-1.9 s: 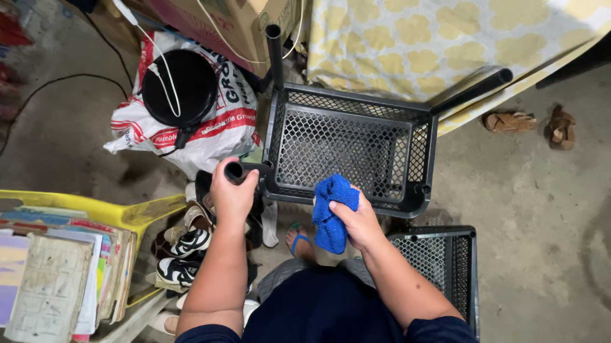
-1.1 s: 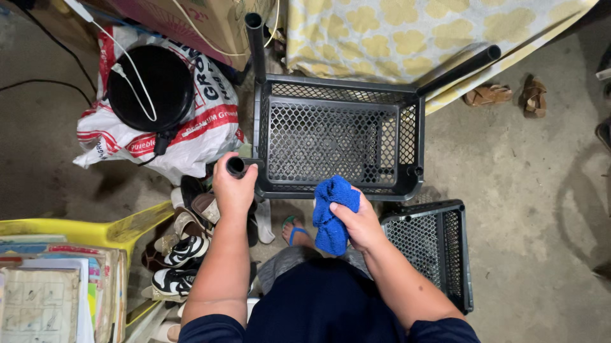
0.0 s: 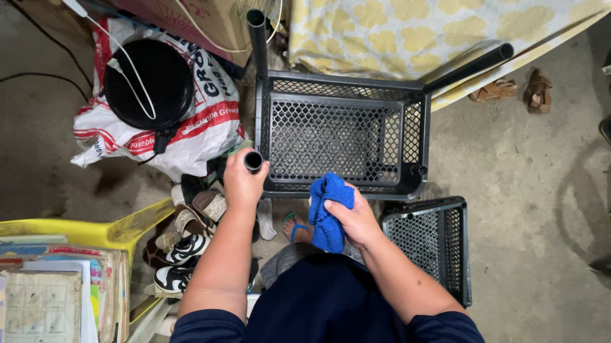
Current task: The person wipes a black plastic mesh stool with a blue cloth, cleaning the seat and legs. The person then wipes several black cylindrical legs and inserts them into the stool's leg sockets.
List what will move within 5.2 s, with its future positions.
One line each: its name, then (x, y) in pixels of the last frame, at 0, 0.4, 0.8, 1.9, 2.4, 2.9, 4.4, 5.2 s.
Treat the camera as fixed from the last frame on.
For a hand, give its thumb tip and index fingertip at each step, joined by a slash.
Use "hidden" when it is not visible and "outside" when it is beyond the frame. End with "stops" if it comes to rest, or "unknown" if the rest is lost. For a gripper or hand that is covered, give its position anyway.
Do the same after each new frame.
blue cloth: (329, 212) (333, 212) (350, 222) (442, 316) (465, 337) (453, 301) (457, 298) (489, 291)
black cylindrical leg: (253, 162) (256, 162) (258, 162) (259, 128) stops
black cylindrical leg: hidden hidden hidden (373, 272) (373, 272) (373, 272) (375, 253) (332, 226)
left hand: (267, 163)/(253, 153) (268, 162)/(253, 152) (264, 171)/(233, 156) (423, 290)/(421, 285) (435, 299)/(429, 292) (426, 273)/(421, 270) (416, 259)/(417, 257) (376, 266)/(382, 255)
right hand: (327, 203)/(326, 185) (330, 203)/(328, 187) (350, 211)/(348, 195) (445, 310)/(449, 299) (469, 331)/(471, 322) (457, 300)/(462, 301) (460, 301)/(464, 303) (483, 297)/(493, 282)

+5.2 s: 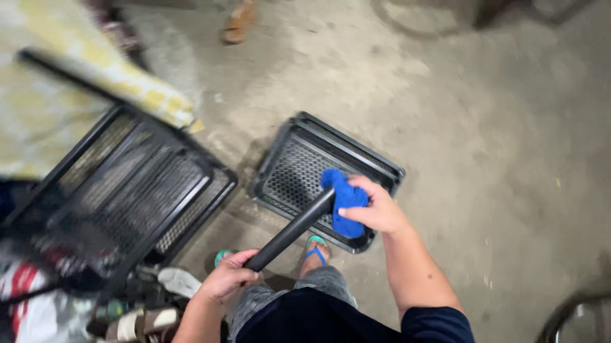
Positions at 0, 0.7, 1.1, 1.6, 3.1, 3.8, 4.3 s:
blue cloth: (347, 202) (146, 283) (86, 302) (51, 272) (29, 306) (46, 327) outside
black cylindrical leg: (291, 232) (239, 254) (223, 250) (204, 246) (167, 213) (164, 211) (175, 236)
left hand: (257, 276)/(266, 255) outside outside outside/(147, 334) (138, 327)/(101, 325) (123, 333)/(130, 304) outside
right hand: (344, 214)/(344, 190) (133, 282)/(127, 261) (68, 300)/(60, 284) (20, 274)/(16, 261) (3, 323)/outside outside/(16, 327) outside

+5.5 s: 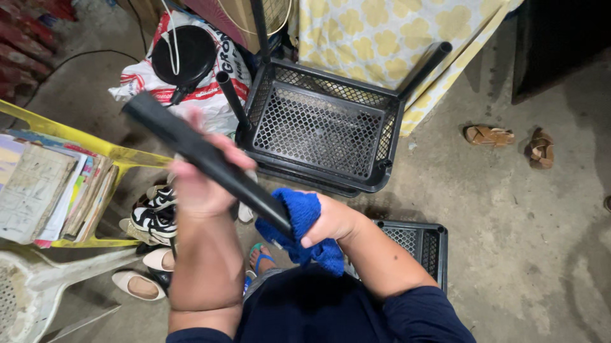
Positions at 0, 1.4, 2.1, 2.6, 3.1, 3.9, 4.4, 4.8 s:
blue cloth: (300, 229) (305, 242) (329, 196) (323, 205) (330, 191) (309, 224) (310, 205) (347, 198)
black cylindrical leg: (215, 167) (216, 180) (218, 168) (222, 171) (192, 166) (277, 224) (290, 208) (299, 194)
left hand: (174, 164)/(188, 114) (208, 184)/(221, 141) (164, 142)/(183, 145) (172, 142)/(189, 145) (191, 158)/(178, 144) (285, 246)/(288, 223) (300, 215)/(295, 196) (311, 211)/(305, 183)
right hand: (305, 250)/(267, 209) (301, 258)/(281, 226) (322, 215)/(319, 174) (312, 214)/(320, 195) (319, 196)/(325, 180) (310, 247)/(303, 221) (307, 224)/(306, 204) (331, 216)/(339, 197)

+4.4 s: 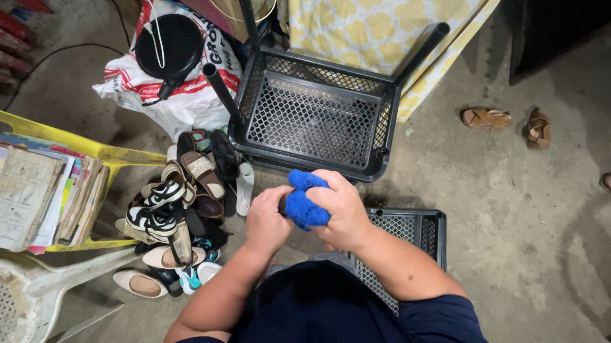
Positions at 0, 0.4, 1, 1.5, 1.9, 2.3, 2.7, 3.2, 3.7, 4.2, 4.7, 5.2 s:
blue cloth: (305, 199) (344, 190) (434, 196) (457, 193) (454, 186) (449, 186) (445, 181) (446, 179) (449, 186) (419, 190) (337, 222) (340, 277)
black cylindrical leg: (284, 204) (294, 188) (382, 163) (432, 147) (429, 141) (424, 141) (427, 143) (428, 144) (424, 143) (416, 150) stops
left hand: (297, 209)/(290, 190) (308, 204)/(300, 175) (383, 179)/(379, 156) (422, 163)/(418, 142) (418, 154)/(414, 135) (414, 154)/(409, 137) (411, 158)/(413, 142) (411, 159)/(414, 143) (410, 157)/(410, 141) (383, 189)/(382, 185) (332, 213)/(341, 215) (320, 244)/(319, 243)
right hand: (304, 219)/(301, 199) (328, 210)/(335, 190) (424, 197)/(441, 185) (445, 193)/(461, 181) (444, 186)/(458, 173) (440, 184)/(452, 172) (436, 179)/(448, 168) (438, 177)/(450, 166) (439, 184)/(453, 173) (410, 193)/(425, 178) (325, 229)/(352, 210) (334, 282)/(358, 266)

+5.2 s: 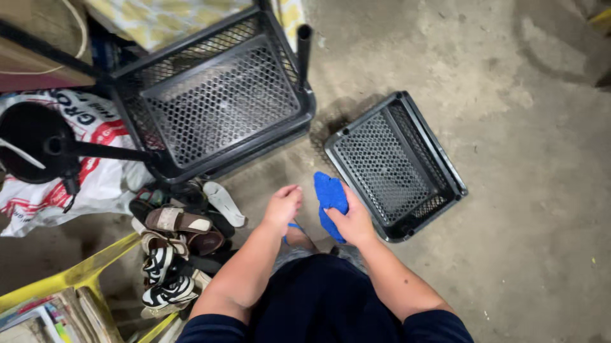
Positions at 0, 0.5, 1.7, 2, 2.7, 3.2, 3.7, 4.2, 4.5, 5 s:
blue cloth: (331, 203) (391, 207) (369, 179) (372, 177) (369, 163) (348, 147) (265, 160) (345, 104) (303, 154) (345, 92)
black plastic mesh stool tray: (390, 170) (390, 170) (373, 149) (376, 153) (358, 159) (358, 147) (332, 137) (303, 122) (326, 106) (313, 107)
left hand: (301, 190)/(302, 188) (342, 195)/(338, 193) (324, 136)/(311, 115) (323, 140)/(316, 129) (289, 175)/(282, 167) (282, 217)/(268, 203) (236, 250)/(224, 241) (235, 254)/(220, 248) (252, 242)/(237, 235) (251, 248)/(234, 241)
right hand: (329, 211)/(339, 183) (387, 212)/(396, 195) (369, 180)/(375, 171) (369, 177)/(375, 169) (366, 169)/(374, 157) (357, 162)/(360, 143) (267, 176)/(249, 167) (343, 125)/(335, 115) (299, 181)/(287, 177) (351, 112)/(337, 100)

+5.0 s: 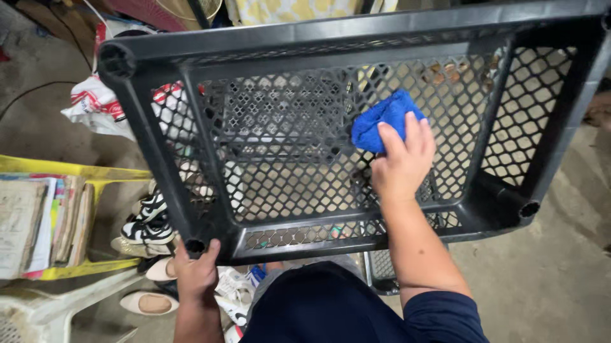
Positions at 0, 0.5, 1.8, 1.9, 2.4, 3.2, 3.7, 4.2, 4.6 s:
blue cloth: (387, 122) (244, 113) (272, 128) (320, 125) (406, 159) (233, 218) (309, 195) (378, 168) (419, 133)
black plastic mesh stool tray: (346, 141) (343, 152) (342, 172) (344, 171) (299, 134) (305, 119) (271, 119) (275, 120) (259, 125)
left hand: (217, 239)/(205, 224) (212, 261)/(199, 241) (209, 264)/(195, 241) (209, 261)/(193, 239) (188, 245)/(174, 234) (208, 227)/(192, 213) (189, 231)/(172, 219) (182, 238)/(166, 225) (175, 244)/(165, 230)
right hand: (383, 145)/(376, 125) (253, 140)/(251, 138) (283, 138)/(275, 134) (327, 130)/(323, 131) (413, 182)/(406, 165) (245, 234)/(232, 213) (319, 218)/(312, 198) (385, 188)/(379, 169) (419, 142)/(414, 129)

